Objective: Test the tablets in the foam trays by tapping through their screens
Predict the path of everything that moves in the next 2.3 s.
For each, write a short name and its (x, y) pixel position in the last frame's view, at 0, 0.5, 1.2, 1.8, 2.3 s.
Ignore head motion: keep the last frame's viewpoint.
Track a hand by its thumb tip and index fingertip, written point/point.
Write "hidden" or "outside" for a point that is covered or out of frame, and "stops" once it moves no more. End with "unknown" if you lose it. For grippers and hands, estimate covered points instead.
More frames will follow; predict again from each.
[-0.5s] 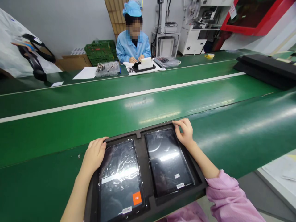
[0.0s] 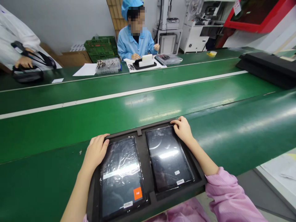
left hand: (107, 140)/(109, 137) (107, 140)/(109, 136) (108, 141)/(111, 138) (108, 141)/(111, 138) (93, 140)/(91, 133)

